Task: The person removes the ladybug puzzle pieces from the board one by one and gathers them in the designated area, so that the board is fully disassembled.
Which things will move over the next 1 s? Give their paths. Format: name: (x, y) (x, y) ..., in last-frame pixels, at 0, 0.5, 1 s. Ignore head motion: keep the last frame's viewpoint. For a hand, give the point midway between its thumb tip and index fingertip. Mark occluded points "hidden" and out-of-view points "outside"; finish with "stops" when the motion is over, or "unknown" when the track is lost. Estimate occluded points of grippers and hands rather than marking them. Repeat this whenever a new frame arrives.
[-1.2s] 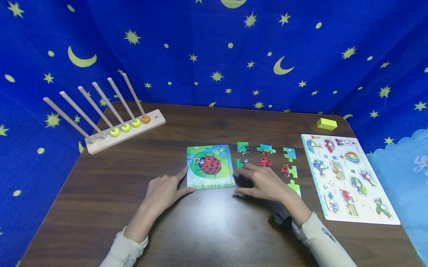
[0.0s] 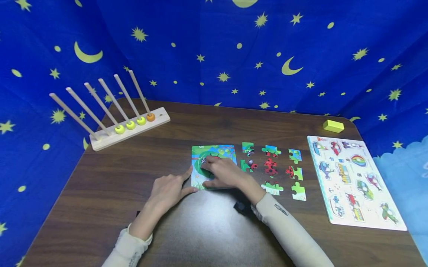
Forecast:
green and white jigsaw corner piece: (199, 180) (206, 177) (231, 176)
right hand: (200, 177) (205, 177) (230, 177)

